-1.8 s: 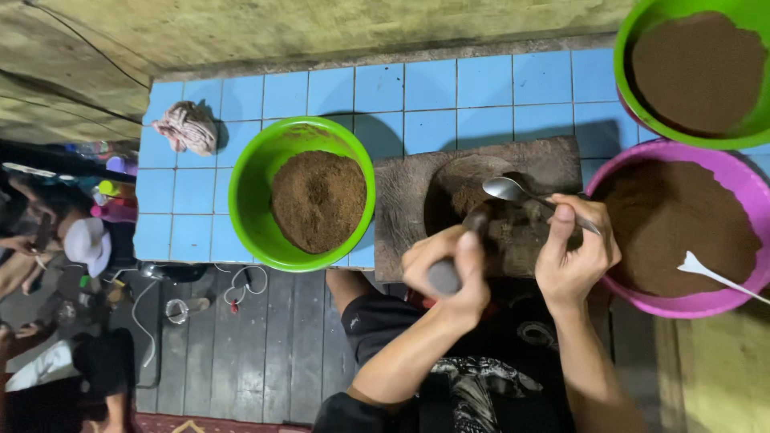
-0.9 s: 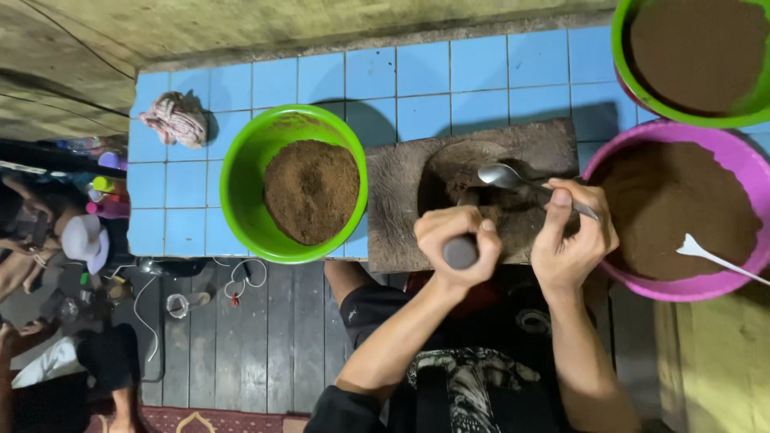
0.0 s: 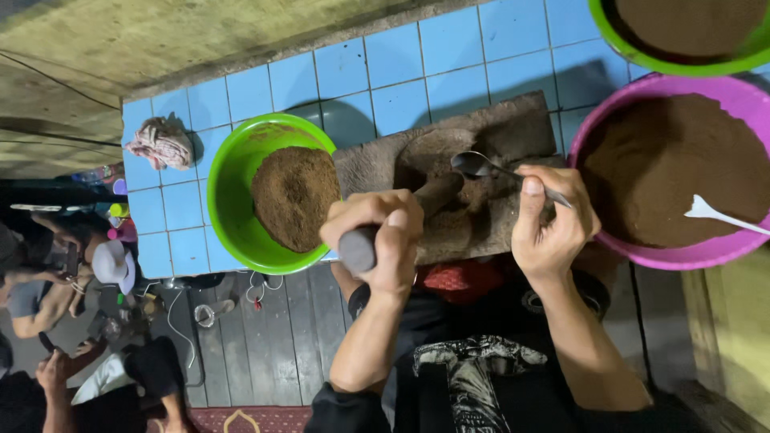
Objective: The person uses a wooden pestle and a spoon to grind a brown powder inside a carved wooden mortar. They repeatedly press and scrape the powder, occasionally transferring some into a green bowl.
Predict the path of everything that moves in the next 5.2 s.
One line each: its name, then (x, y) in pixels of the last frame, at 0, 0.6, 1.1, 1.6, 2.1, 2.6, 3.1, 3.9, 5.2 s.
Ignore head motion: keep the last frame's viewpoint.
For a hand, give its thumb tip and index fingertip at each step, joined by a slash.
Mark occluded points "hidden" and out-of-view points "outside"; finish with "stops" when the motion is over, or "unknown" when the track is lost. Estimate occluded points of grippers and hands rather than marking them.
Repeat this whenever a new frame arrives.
dark wooden pestle: (405, 214) (416, 204) (429, 201) (442, 218) (430, 223) (420, 212) (412, 227) (419, 205) (431, 221)
left hand: (416, 206)/(406, 237) (421, 189)/(418, 227) (436, 186)/(432, 220) (455, 213)/(448, 245) (447, 213)/(435, 246) (428, 206)/(426, 248) (423, 214)/(426, 254) (421, 192)/(424, 227) (443, 213)/(441, 249)
right hand: (535, 178)/(522, 174) (542, 180)/(528, 175) (556, 183)/(542, 177) (557, 191)/(547, 179) (548, 190)/(542, 178) (540, 183)/(529, 176) (548, 183)/(535, 173) (542, 182)/(529, 172) (531, 185)/(520, 175)

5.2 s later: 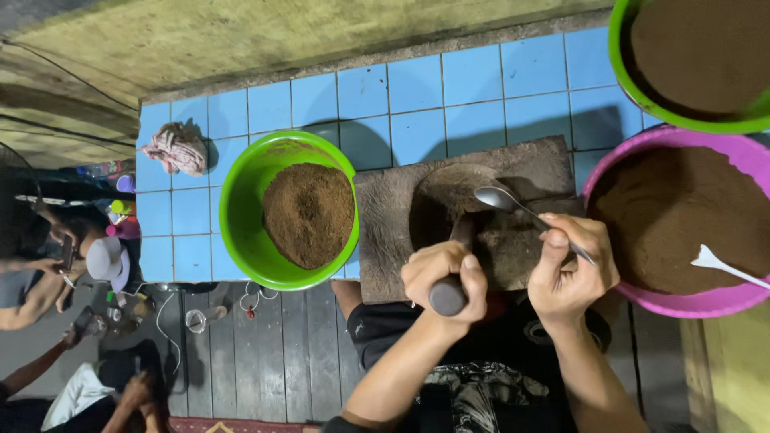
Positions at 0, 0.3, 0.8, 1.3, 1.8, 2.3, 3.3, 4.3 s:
dark wooden pestle: (456, 254) (444, 252) (454, 241) (462, 250) (446, 249) (471, 261) (431, 260) (435, 257)
left hand: (470, 248)/(463, 282) (457, 236)/(450, 273) (462, 232)/(451, 267) (474, 245)/(466, 273) (447, 242)/(446, 276) (490, 259)/(480, 299) (436, 264)/(428, 297) (449, 247)/(431, 282)

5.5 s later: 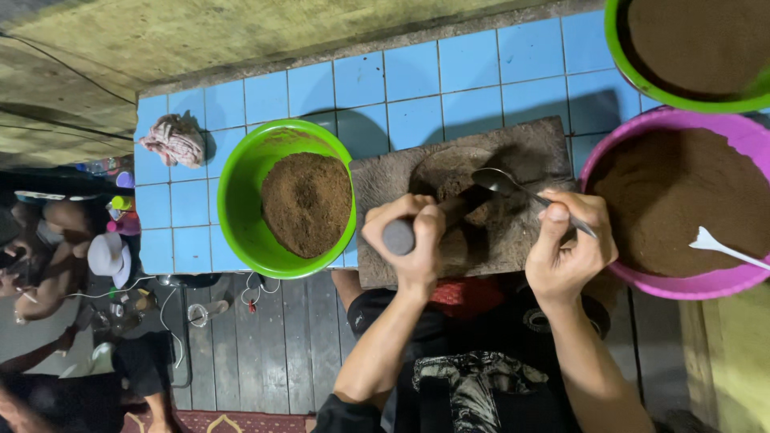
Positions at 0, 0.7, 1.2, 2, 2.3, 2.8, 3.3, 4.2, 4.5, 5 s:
dark wooden pestle: (432, 218) (423, 240) (431, 220) (427, 235) (437, 229) (438, 219) (441, 231) (447, 226) (432, 228) (424, 232)
left hand: (437, 206)/(429, 241) (421, 224)/(417, 268) (437, 213)/(419, 243) (421, 230)/(421, 270) (434, 209)/(432, 249) (436, 198)/(440, 235) (448, 222)/(448, 262) (466, 210)/(451, 249) (435, 211)/(434, 255) (420, 221)/(427, 253)

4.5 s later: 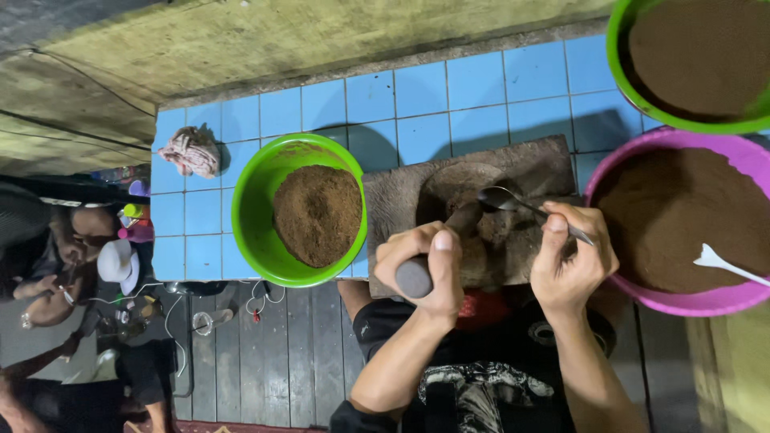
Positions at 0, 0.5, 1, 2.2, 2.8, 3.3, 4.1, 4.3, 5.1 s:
dark wooden pestle: (445, 239) (437, 243) (439, 229) (380, 244) (377, 242) stops
metal spoon: (535, 213) (533, 214) (532, 211) (499, 221) (492, 242) (470, 251) (463, 232) (463, 229) (487, 243)
left hand: (448, 224)/(446, 265) (433, 233)/(439, 264) (457, 220)/(442, 253) (299, 234)/(304, 258) (297, 241)/(307, 262) (297, 248)/(311, 268) (295, 257)/(316, 274) stops
right hand: (558, 213)/(545, 205) (555, 212)/(542, 207) (554, 211)/(541, 207) (492, 214)/(486, 214) (482, 240)/(488, 258) (464, 258)/(464, 262) (455, 233)/(457, 240) (456, 231)/(459, 237) (480, 247)/(478, 239)

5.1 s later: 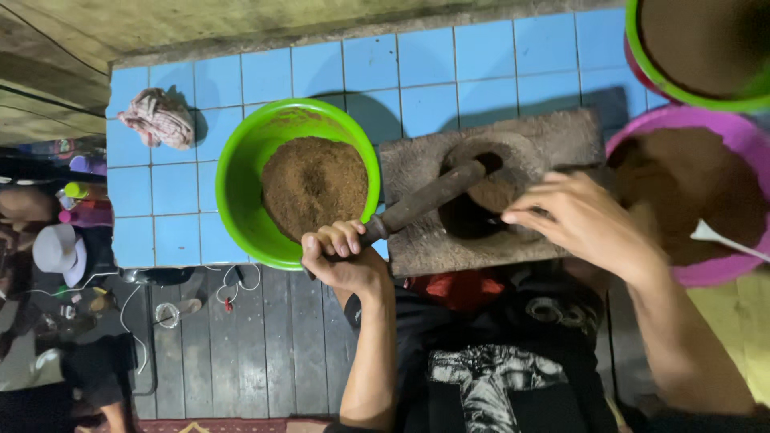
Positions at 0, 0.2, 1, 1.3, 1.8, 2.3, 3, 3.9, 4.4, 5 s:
dark wooden pestle: (401, 214) (402, 212) (402, 212) (402, 212) (400, 212) (403, 215) (409, 212) (416, 210) (411, 211) (407, 210)
metal spoon: (517, 219) (520, 215) (538, 202) (523, 216) (514, 231) (517, 218) (574, 217) (571, 222) (537, 201) (525, 201)
left hand: (313, 238)/(334, 256) (313, 237)/(334, 254) (313, 234)/(334, 252) (314, 235)/(333, 253) (315, 237)/(334, 253) (312, 234)/(331, 252) (318, 224)/(337, 240) (317, 217)/(336, 231) (313, 221)/(336, 236) (314, 226)/(338, 240)
right hand: (513, 223)/(506, 215) (521, 225)/(515, 216) (541, 205)/(532, 202) (519, 226)/(519, 223) (510, 228)/(510, 233) (509, 223)/(519, 228) (585, 194)/(573, 214) (558, 249)/(557, 228) (537, 212)/(526, 201) (535, 214)/(520, 207)

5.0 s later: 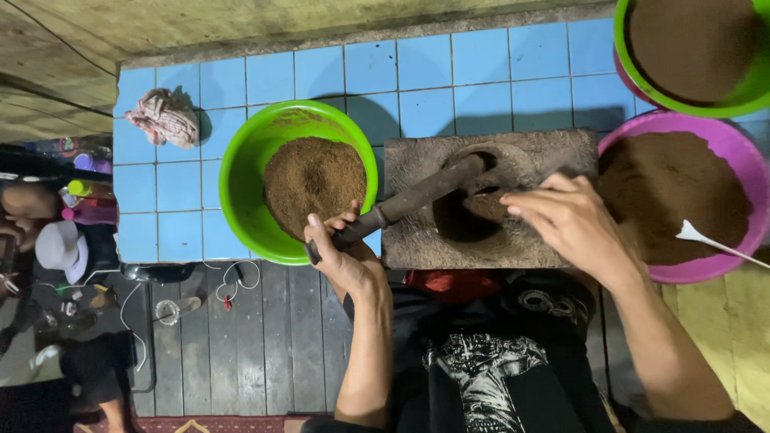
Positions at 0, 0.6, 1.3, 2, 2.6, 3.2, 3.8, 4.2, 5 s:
metal spoon: (513, 198) (529, 183) (527, 186) (511, 184) (519, 189) (512, 188) (533, 179) (528, 190) (513, 186)
left hand: (311, 220)/(334, 233) (301, 230)/(331, 237) (301, 228)/(330, 233) (302, 231)/(330, 236) stops
right hand: (522, 210)/(508, 204) (532, 204)/(524, 187) (531, 201)/(524, 188) (522, 206)/(509, 185) (536, 210)/(524, 192) (522, 207)/(511, 188) (539, 209)/(527, 191) (536, 200)/(530, 185) (520, 187)/(523, 185)

